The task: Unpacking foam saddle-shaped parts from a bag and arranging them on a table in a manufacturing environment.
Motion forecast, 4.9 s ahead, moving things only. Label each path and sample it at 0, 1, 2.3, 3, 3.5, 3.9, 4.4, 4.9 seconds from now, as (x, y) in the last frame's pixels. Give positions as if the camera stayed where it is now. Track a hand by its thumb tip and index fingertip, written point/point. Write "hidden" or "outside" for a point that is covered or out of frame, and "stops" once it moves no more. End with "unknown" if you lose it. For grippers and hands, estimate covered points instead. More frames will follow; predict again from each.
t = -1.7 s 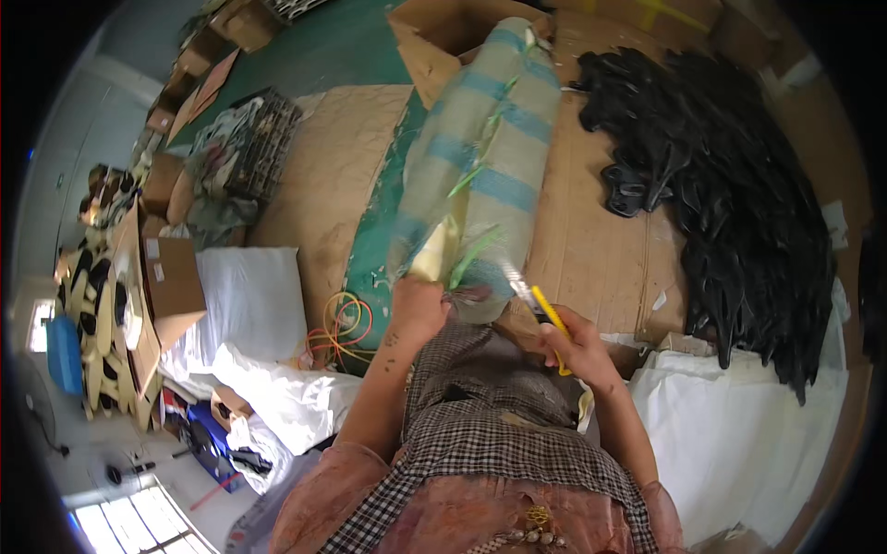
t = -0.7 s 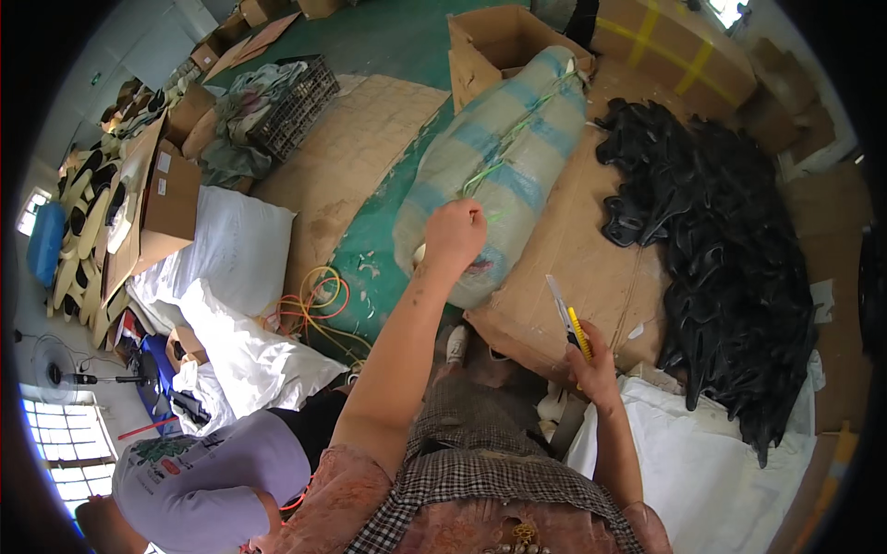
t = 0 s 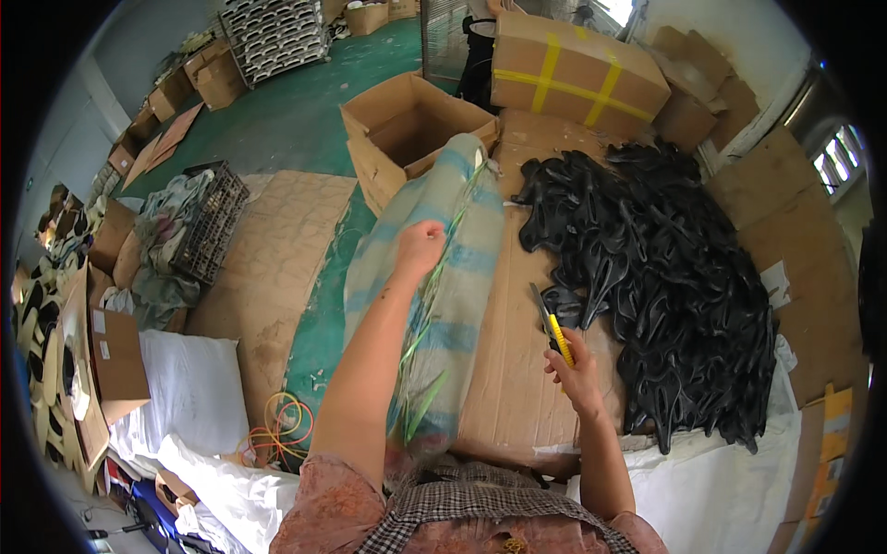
yellow utility knife: (554, 332) (498, 206) (535, 320) (435, 360) (536, 450) (431, 476) outside outside
green striped woven sack: (430, 284) (426, 256) (438, 278) (414, 292) (425, 299) (410, 274) stops
green plastic tie string: (432, 277) hidden (435, 279) (380, 281) (423, 336) (427, 368) (436, 397) (444, 345)
left hand: (441, 235)/(441, 228) (474, 193)/(473, 196) (416, 296)/(393, 297) (312, 280)/(312, 278) (328, 260)/(326, 253) (426, 408)/(418, 415) (425, 395)/(408, 392) (411, 368)/(399, 374)
right hand: (553, 354)/(559, 331) (505, 211)/(506, 200) (537, 331)/(533, 323) (418, 386)/(421, 377) (510, 455)/(511, 456) (422, 502)/(441, 495) outside outside

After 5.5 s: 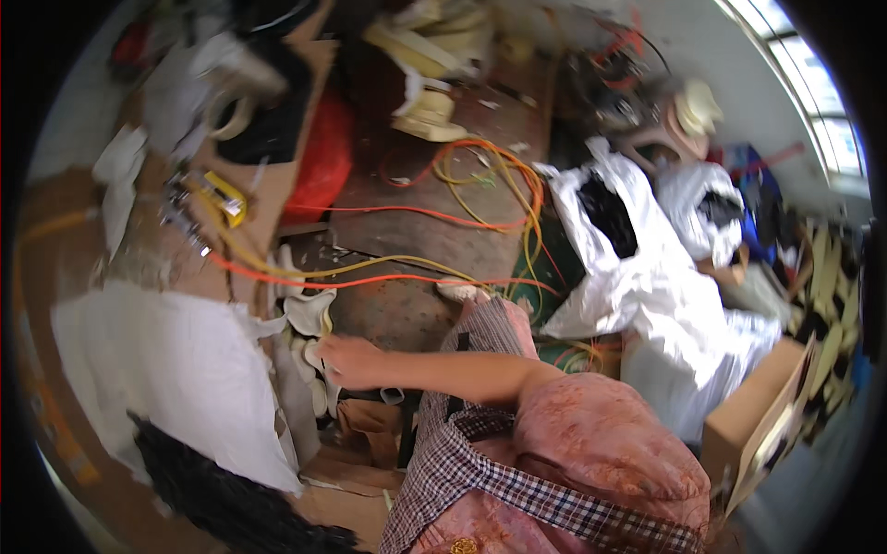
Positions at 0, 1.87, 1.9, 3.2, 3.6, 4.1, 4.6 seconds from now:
green striped woven sack: hidden (425, 538) (427, 535) (436, 529) (430, 537) (435, 533) (437, 525)
stack of cream foam saddles: outside outside outside outside outside outside (425, 543)
left hand: (252, 469)/(262, 473) (547, 528)/(551, 529) (555, 522)/(559, 527) (426, 545)/(413, 537) outside (446, 551)/(438, 551) (446, 537)/(439, 536)
right hand: (329, 374)/(319, 355) (417, 540)/(414, 540) (413, 529)/(410, 529) (428, 497)/(422, 490) (412, 524)/(411, 525) (424, 503)/(424, 498) (430, 488)/(427, 481)

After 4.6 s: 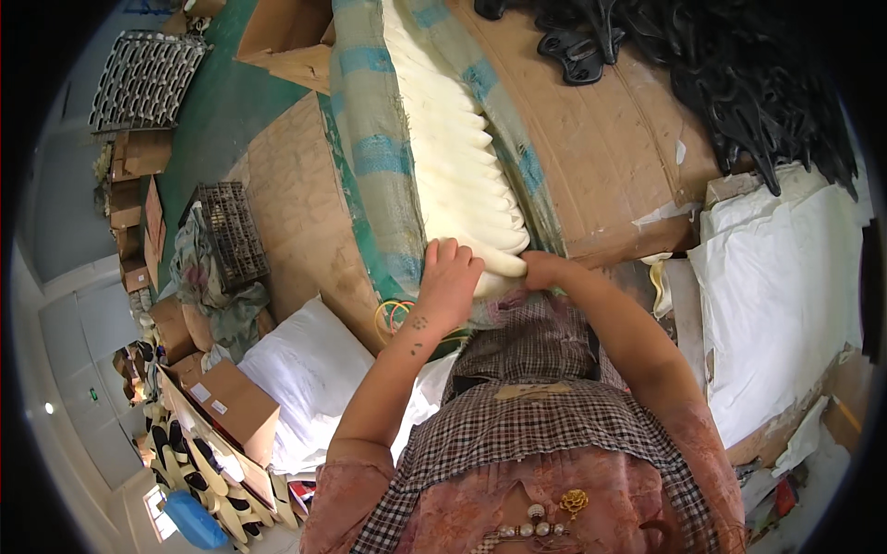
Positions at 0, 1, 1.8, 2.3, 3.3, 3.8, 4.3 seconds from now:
green striped woven sack: (437, 159) (541, 83) stops
stack of cream foam saddles: (468, 201) (468, 148) (456, 167) (504, 108) (844, 289) (829, 286) (829, 286)
left hand: (468, 280)/(477, 270) (513, 222)/(501, 179) (410, 122)/(414, 89) (417, 71)/(384, 28) (838, 275)/(831, 252) (788, 258)/(790, 242) (755, 252)/(761, 240)
right hand: (520, 290)/(522, 274) (512, 232)/(512, 235) (500, 201)/(537, 193) (604, 204)/(649, 160) unknown

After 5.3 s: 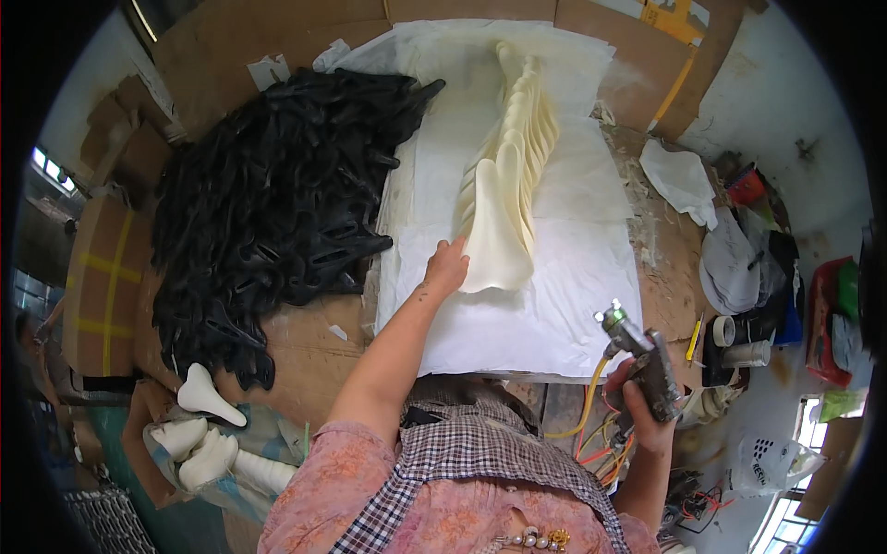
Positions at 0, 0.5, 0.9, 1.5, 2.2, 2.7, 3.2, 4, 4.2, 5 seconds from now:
metal spray gun: (642, 357) (629, 368) (623, 374) (580, 380) (605, 361) (598, 372) (648, 435) (634, 410) (621, 400) (575, 336)
cream foam saddle: (495, 238) (484, 237) (403, 213) (452, 226) (422, 278) (312, 329) stops
cream foam saddle: hidden hidden hidden hidden (453, 263) (311, 291) stops
cream foam saddle: hidden hidden hidden hidden hidden hidden hidden hidden (506, 215) (369, 263)
left hand: (466, 259)/(462, 240) (451, 251)/(449, 234) (383, 233)/(382, 226) (439, 223)/(453, 223) (390, 276)/(385, 258) (486, 336)/(490, 343) (436, 293)/(441, 302) (458, 341)/(449, 333) (419, 316)/(414, 314) (341, 288)/(337, 278)
right hand: (623, 389)/(644, 338) (612, 398)/(636, 347) (605, 407)/(639, 350) (573, 405)/(592, 360) (595, 384)/(620, 340) (589, 385)/(604, 354) (633, 442)/(649, 422) (620, 419)/(627, 390) (607, 418)/(618, 376) (567, 364)/(586, 324)

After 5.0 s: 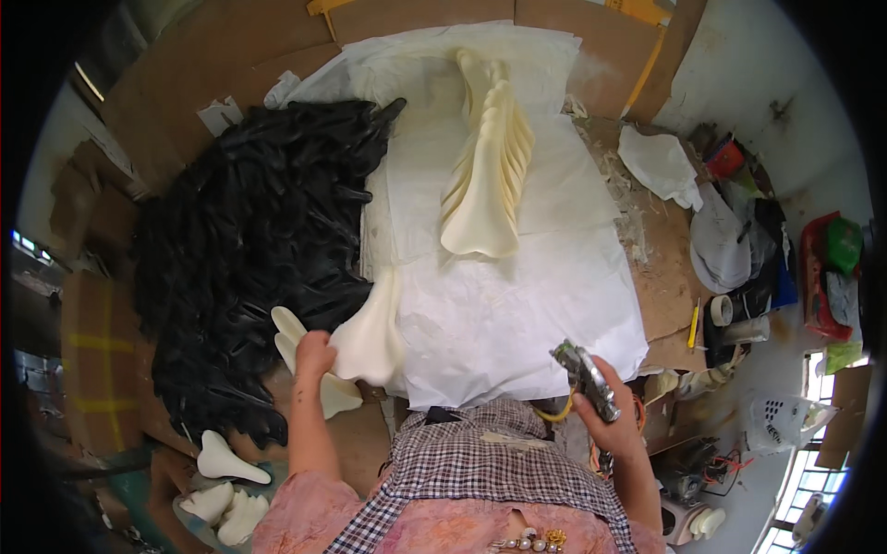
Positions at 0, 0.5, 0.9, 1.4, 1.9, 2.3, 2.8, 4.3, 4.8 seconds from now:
metal spray gun: (586, 379) (602, 372) (591, 342) (634, 341) (578, 328) (581, 326) (589, 341) (657, 285) (661, 275)
cream foam saddle: (370, 337) (407, 346) stops
cream foam saddle: (481, 215) (480, 210) (318, 296) (316, 285) stops
cream foam saddle: hidden hidden (472, 195) (479, 194) (416, 273) (274, 282) (257, 311) stops
cream foam saddle: hidden hidden hidden hidden (399, 191) (399, 191) (412, 194) (401, 271) (401, 271)
cream foam saddle: hidden hidden hidden hidden hidden (493, 165) (493, 165) (459, 221) (392, 255)
cream foam saddle: hidden hidden hidden hidden hidden hidden hidden (502, 161) (491, 192)
left hand: (339, 342)/(334, 331) (450, 229)/(443, 223) (298, 331)/(294, 326) (455, 212)/(447, 198) (381, 294)/(379, 286) (256, 319)/(246, 310) (391, 235)/(384, 220) (425, 228)/(425, 220) (461, 187)/(458, 176)
right hand: (579, 399)/(594, 358) (590, 393)/(603, 351) (582, 363)/(589, 321) (621, 367)/(641, 318) (570, 347)/(579, 305) (576, 344)/(583, 303) (586, 363)/(586, 315) (645, 304)/(658, 259) (650, 287)/(661, 250)

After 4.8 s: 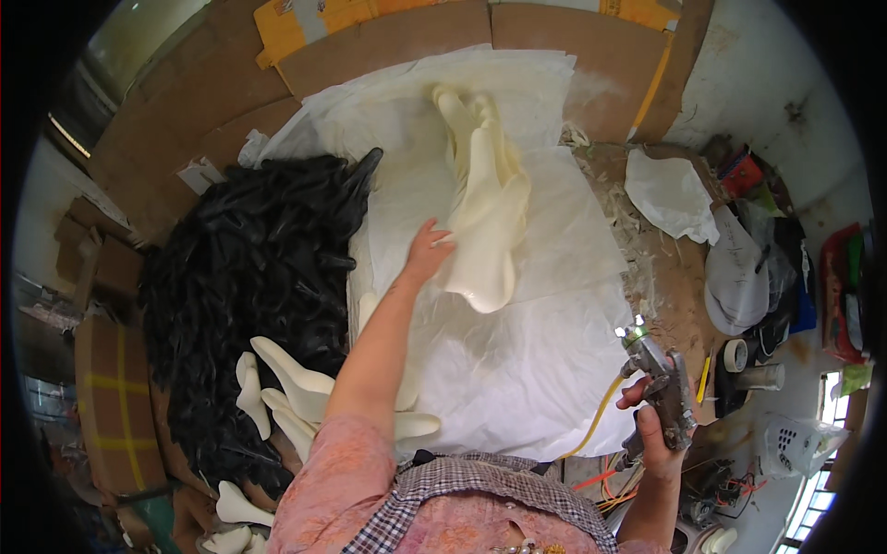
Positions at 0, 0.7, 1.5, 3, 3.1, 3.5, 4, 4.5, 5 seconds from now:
metal spray gun: (661, 382) (646, 354) (652, 358) (586, 355) (586, 355) (583, 350) (633, 353) (648, 315) (663, 276)
cream foam saddle: (381, 329) (303, 372) stops
cream foam saddle: (482, 256) (262, 430) (283, 440) stops
cream foam saddle: hidden (502, 190) (514, 195) (684, 308) (691, 297) stops
cream foam saddle: hidden hidden hidden (518, 176) (518, 176) (513, 175) (511, 221) (508, 230) (446, 227)
left hand: (451, 246)/(449, 233) (252, 432)/(220, 422) (477, 224)/(475, 205) (537, 300)/(528, 262) (477, 257)/(463, 231) (471, 211)/(457, 192) (465, 242)/(462, 230) (476, 252)/(475, 233) (406, 261)/(404, 238)
right hand: (641, 410)/(664, 358) (629, 380)/(652, 331) (646, 382)/(655, 337) (680, 341)/(686, 334) (640, 354)/(659, 340) (568, 386)/(575, 352) (619, 372)/(637, 346) (629, 349)/(651, 303) (644, 308)/(665, 266)

